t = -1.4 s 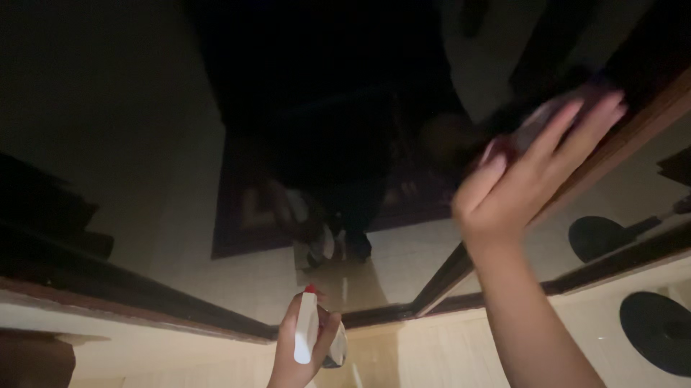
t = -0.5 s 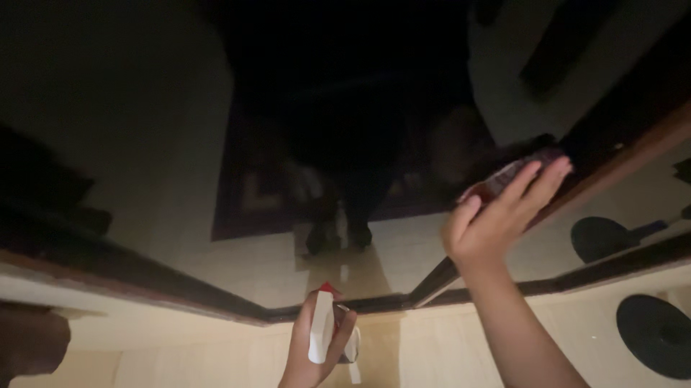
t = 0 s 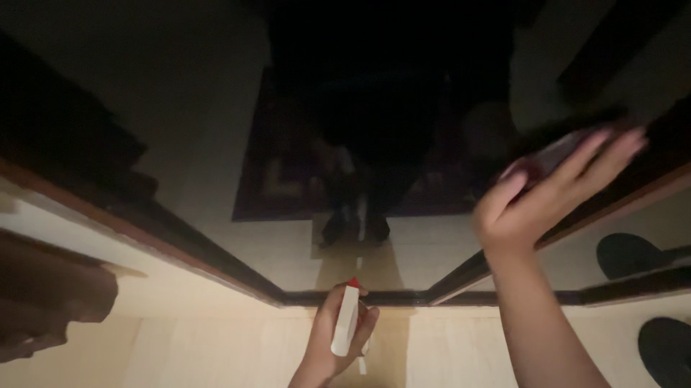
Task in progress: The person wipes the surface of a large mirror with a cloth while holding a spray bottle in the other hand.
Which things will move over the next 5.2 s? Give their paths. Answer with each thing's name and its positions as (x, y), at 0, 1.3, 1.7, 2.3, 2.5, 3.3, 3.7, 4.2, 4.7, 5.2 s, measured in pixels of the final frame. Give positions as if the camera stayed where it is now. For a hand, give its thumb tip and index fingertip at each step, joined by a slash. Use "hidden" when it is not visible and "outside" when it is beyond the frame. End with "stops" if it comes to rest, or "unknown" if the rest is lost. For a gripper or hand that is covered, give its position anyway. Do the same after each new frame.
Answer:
spray bottle with white trigger head and red nozzle: (348, 322) (332, 323) (332, 322) (332, 320) (330, 318) (314, 314) (308, 321) (310, 317) (301, 319) (291, 321)
maroon striped cloth: (561, 155) (599, 138) (641, 63) (575, 100) (458, 107) (394, 148) (552, 138) (388, 201) (309, 149) (409, 146)
left hand: (375, 315)/(365, 295) (360, 319)/(352, 297) (359, 317)/(349, 297) (360, 313)/(350, 292) (357, 311)/(347, 291) (340, 308)/(333, 290) (336, 312)/(329, 298) (335, 308)/(324, 288) (326, 307)/(316, 289) (316, 308)/(307, 291)
right hand: (525, 169)/(608, 137) (570, 156)/(651, 116) (582, 102)/outside (526, 121)/(619, 72) (430, 131)/(474, 88) (371, 165)/(389, 123) (511, 159)/(581, 122) (370, 210)/(369, 187) (290, 180)/(275, 140) (375, 167)/(385, 122)

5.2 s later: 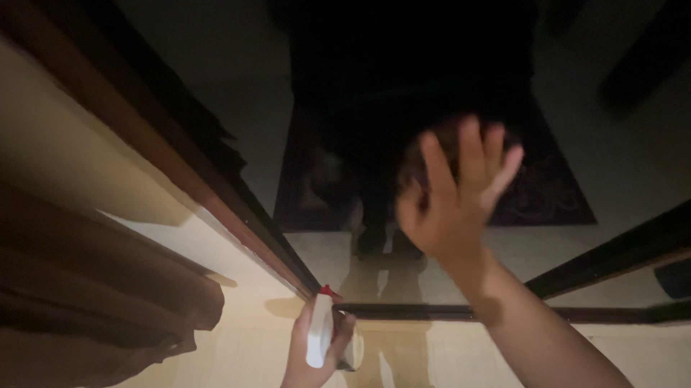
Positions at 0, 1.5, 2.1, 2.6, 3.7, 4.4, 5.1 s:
spray bottle with white trigger head and red nozzle: (326, 333) (362, 327) (359, 327) (341, 324) (357, 346) (341, 333) (335, 331)
maroon striped cloth: (453, 162) (420, 318) (412, 314) (434, 327) (429, 332) (406, 331) (384, 346)
left hand: (350, 320)/(341, 303) (389, 310)/(370, 291) (387, 311)/(369, 290) (370, 312)/(354, 290) (391, 343)/(376, 308) (374, 325)/(359, 286) (372, 330)/(366, 290)
right hand: (416, 182)/(431, 139) (455, 299)/(446, 273) (430, 320)/(426, 297) (491, 292)/(475, 272) (450, 288)/(440, 271) (421, 371)/(413, 305) (393, 372)/(388, 336)

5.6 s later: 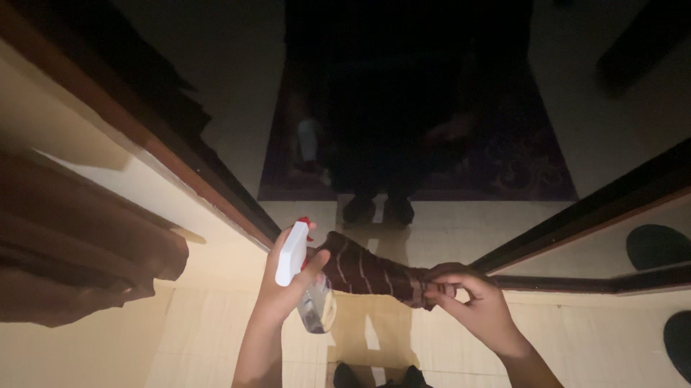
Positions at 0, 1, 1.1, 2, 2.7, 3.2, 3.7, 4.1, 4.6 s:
spray bottle with white trigger head and red nozzle: (303, 275) (334, 285) (336, 284) (343, 281) (355, 286) (350, 280) (360, 279) (371, 294) (355, 289)
maroon striped cloth: (377, 276) (427, 271) (431, 273) (417, 271) (440, 285) (428, 276) (409, 263) (406, 265) (436, 255)
left hand: (327, 256)/(315, 227) (369, 279)/(348, 237) (373, 283)/(345, 233) (372, 277)/(351, 227) (394, 290)/(376, 231) (387, 284)/(370, 228) (388, 263)/(362, 220) (405, 285)/(376, 228) (394, 290)/(352, 225)
right hand: (432, 297)/(430, 281) (473, 243)/(457, 241) (478, 236)/(460, 238) (446, 260)/(446, 244) (446, 267)/(424, 248) (462, 262)/(458, 250) (428, 270)/(429, 259) (395, 301)/(413, 246) (460, 261)/(456, 240)

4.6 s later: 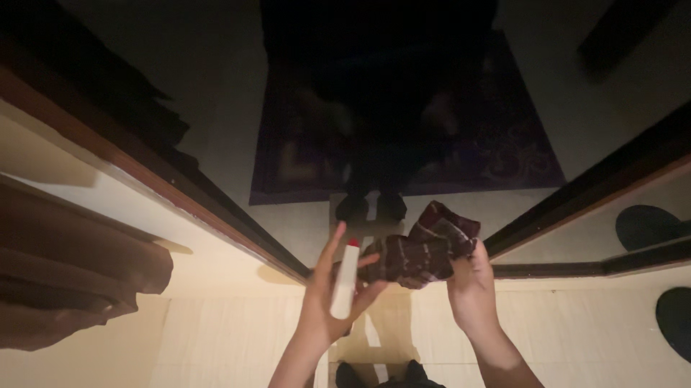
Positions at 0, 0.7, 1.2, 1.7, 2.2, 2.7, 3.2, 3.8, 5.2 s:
spray bottle with white trigger head and red nozzle: (344, 288) (363, 283) (377, 300) (367, 296) (391, 298) (393, 305) (381, 284) (321, 228) (408, 272)
maroon striped cloth: (424, 250) (426, 248) (409, 245) (399, 250) (380, 249) (363, 280) (303, 302) (267, 311) (219, 98)
left hand: (384, 287)/(339, 224) (379, 274)/(356, 226) (392, 302)/(373, 240) (392, 288)/(356, 234) (418, 322)/(361, 246) (348, 282)/(356, 269) (252, 258)/(269, 246) (254, 298)/(263, 283) (301, 130)/(236, 81)
right hand: (449, 255)/(444, 234) (449, 248)/(444, 227) (402, 263)/(405, 243) (405, 274)/(424, 231) (372, 308)/(392, 253) (383, 312)/(392, 269) (367, 283)/(366, 241) (300, 224)/(303, 175) (396, 269)/(393, 238)

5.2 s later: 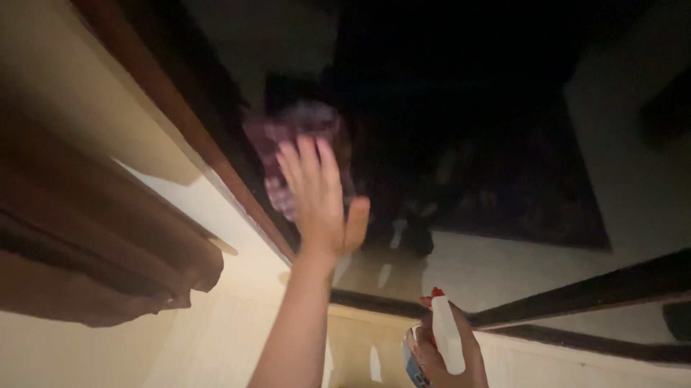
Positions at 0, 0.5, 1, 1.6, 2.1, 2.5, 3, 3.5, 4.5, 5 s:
spray bottle with white trigger head and red nozzle: (436, 341) (461, 337) (466, 334) (478, 339) (480, 337) (486, 339) (491, 340) (493, 344) (527, 365) (541, 376)
maroon striped cloth: (300, 157) (267, 102) (276, 151) (326, 219) (355, 211) (336, 97) (368, 206) (394, 205) (410, 190) (528, 231)
left hand: (366, 197)/(318, 146) (323, 142)/(265, 81) (331, 176)/(279, 128) (364, 223)/(332, 198) (402, 234)/(374, 212) (404, 152)/(355, 93) (417, 225)/(383, 189) (444, 236)/(419, 198) (451, 223)/(432, 180) (548, 265)/(584, 238)
right hand: (424, 334)/(426, 302) (447, 330)/(449, 298) (452, 321)/(457, 290) (465, 326)/(479, 290) (471, 325)/(489, 290) (478, 331)/(493, 296) (481, 329)/(496, 298) (484, 334)/(499, 301) (517, 354)/(531, 324) (530, 365)/(548, 338)

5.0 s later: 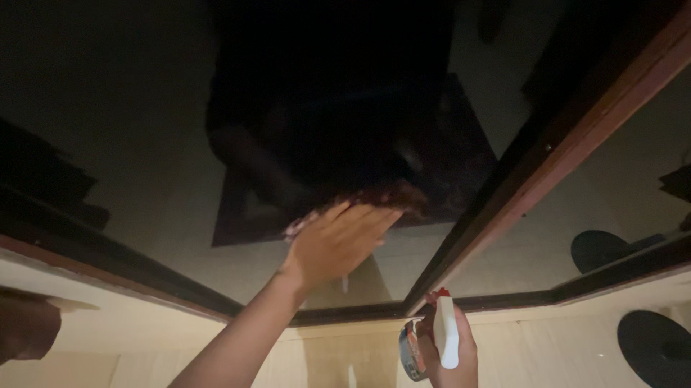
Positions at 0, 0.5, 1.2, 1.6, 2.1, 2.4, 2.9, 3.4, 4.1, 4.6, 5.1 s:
spray bottle with white trigger head and red nozzle: (433, 337) (441, 340) (451, 319) (457, 304) (466, 294) (477, 280) (487, 274) (471, 274) (475, 306) (436, 286) (329, 269)
maroon striped cloth: (356, 210) (441, 138) (405, 215) (392, 197) (361, 216) (350, 179) (384, 208) (413, 161) (452, 103) (324, 195) (211, 243)
left hand: (384, 236)/(399, 204) (457, 187)/(482, 140) (406, 233)/(443, 213) (404, 231)/(432, 201) (369, 239)/(407, 218) (364, 210)/(401, 184) (394, 228)/(428, 202) (415, 185)/(468, 157) (440, 138)/(498, 107) (341, 218)/(362, 178) (238, 239)/(205, 229)
right hand: (423, 330)/(433, 299) (431, 333)/(441, 301) (441, 314)/(453, 279) (442, 297)/(451, 262) (446, 286)/(448, 245) (463, 272)/(464, 235) (474, 265)/(478, 222) (448, 260)/(456, 233) (461, 289)/(468, 258) (420, 273)/(425, 244) (304, 253)/(305, 221)

